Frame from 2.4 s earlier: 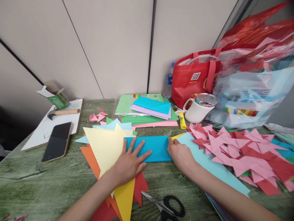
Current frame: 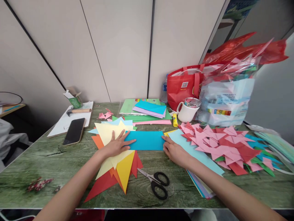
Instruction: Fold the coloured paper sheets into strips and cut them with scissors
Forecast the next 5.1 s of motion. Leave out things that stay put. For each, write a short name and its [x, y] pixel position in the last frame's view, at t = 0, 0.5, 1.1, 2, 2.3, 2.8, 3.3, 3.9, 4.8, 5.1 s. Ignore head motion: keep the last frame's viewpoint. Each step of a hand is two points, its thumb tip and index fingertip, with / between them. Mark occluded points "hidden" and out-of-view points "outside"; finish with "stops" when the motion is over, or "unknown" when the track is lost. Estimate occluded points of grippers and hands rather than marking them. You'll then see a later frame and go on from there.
turquoise paper sheet: [145, 141] [144, 139] [142, 115] [139, 136] [138, 137] [151, 102] [147, 104] stops
pale yellow paper sheet: [108, 133] [108, 133] [108, 133] [108, 133] [108, 133] [109, 128] [111, 133] [125, 124] [139, 134] [139, 130]
left hand: [130, 147]/[135, 141] [125, 146]/[127, 132] [112, 119]/[124, 121] [132, 140]/[136, 128] [126, 131]/[127, 124] [125, 145]/[120, 129] [122, 139]/[119, 125] [118, 130]/[113, 120] [125, 134]/[127, 132] [126, 136]/[127, 133]
right hand: [164, 147]/[164, 151] [154, 151]/[149, 146] [156, 123]/[152, 123] [152, 131]/[152, 129] [153, 131]/[152, 130] [160, 106]/[163, 103] [129, 133]/[132, 134] [137, 125]/[135, 123] [155, 126]/[153, 126] [158, 140]/[154, 136]

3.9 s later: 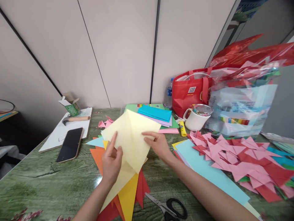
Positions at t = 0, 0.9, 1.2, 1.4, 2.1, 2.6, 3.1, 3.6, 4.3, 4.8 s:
pale yellow paper sheet: [131, 138] [148, 152] [147, 146] [151, 143] [150, 152] [152, 158] [153, 159] stops
left hand: [122, 147]/[116, 133] [131, 151]/[132, 147] [132, 152]/[132, 148] [135, 154]/[136, 149] [137, 150]/[127, 135] [137, 148]/[132, 144] [135, 147]/[132, 146] stops
right hand: [144, 139]/[141, 136] [166, 140]/[163, 140] [172, 159]/[165, 152] [169, 154]/[168, 154] [169, 154]/[173, 139] [171, 151]/[173, 144] stops

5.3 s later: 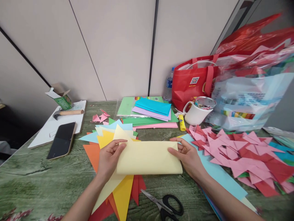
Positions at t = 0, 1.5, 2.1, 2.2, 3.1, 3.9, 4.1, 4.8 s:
left hand: [127, 144]/[126, 144] [127, 144]/[126, 143] [128, 144]/[125, 144] [128, 144]/[125, 144] [128, 145]/[126, 142] [128, 144]/[127, 143] [130, 145]/[127, 144] [122, 150]/[124, 153]
right hand: [170, 148]/[170, 141] [175, 143]/[172, 141] [174, 143]/[172, 141] [174, 143]/[171, 141] [175, 142]/[172, 141] [174, 143]/[172, 141] [172, 143]/[170, 143] [164, 145]/[162, 146]

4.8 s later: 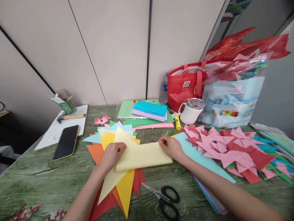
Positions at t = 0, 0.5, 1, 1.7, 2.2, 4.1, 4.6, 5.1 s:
pale yellow paper sheet: [144, 155] [144, 156] [145, 157] [142, 160] [145, 158] [142, 150] [146, 96] [151, 108]
pale yellow paper sheet: [113, 177] [113, 177] [113, 177] [113, 177] [113, 177] [113, 177] [123, 157] [122, 158]
left hand: [124, 148]/[126, 151] [123, 149]/[128, 153] [136, 153]/[139, 152] [144, 169]/[140, 160] [146, 176]/[143, 153] [116, 140]/[113, 131] [122, 144]/[113, 131] [121, 144]/[118, 136]
right hand: [162, 143]/[160, 144] [159, 143]/[153, 145] [147, 146]/[148, 145] [146, 167]/[147, 165] [157, 172]/[157, 173] [162, 166]/[155, 166] [164, 100]/[158, 97] [144, 137]/[143, 138]

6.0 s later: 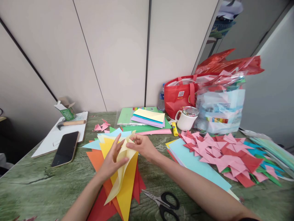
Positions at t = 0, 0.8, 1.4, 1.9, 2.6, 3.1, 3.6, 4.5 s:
pale yellow paper sheet: [124, 160] [146, 170] [152, 170] [151, 167] [149, 147] [150, 148] [149, 153] [150, 155]
left hand: [128, 157]/[121, 134] [119, 154]/[118, 145] [127, 157]/[125, 151] [129, 171]/[137, 167] [130, 156]/[127, 160] [127, 154]/[126, 140] [143, 188]/[154, 168] [143, 183]/[155, 170]
right hand: [125, 146]/[129, 143] [159, 147]/[157, 146] [161, 159]/[158, 147] [176, 167]/[164, 162] [165, 155]/[165, 161] [166, 158]/[162, 153] [166, 159]/[160, 156] [165, 160]/[161, 155]

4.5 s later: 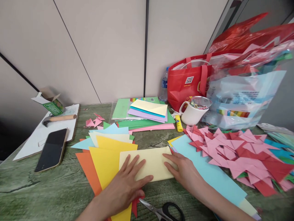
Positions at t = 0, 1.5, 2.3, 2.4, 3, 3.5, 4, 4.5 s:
left hand: [140, 190]/[154, 177] [137, 180]/[150, 171] stops

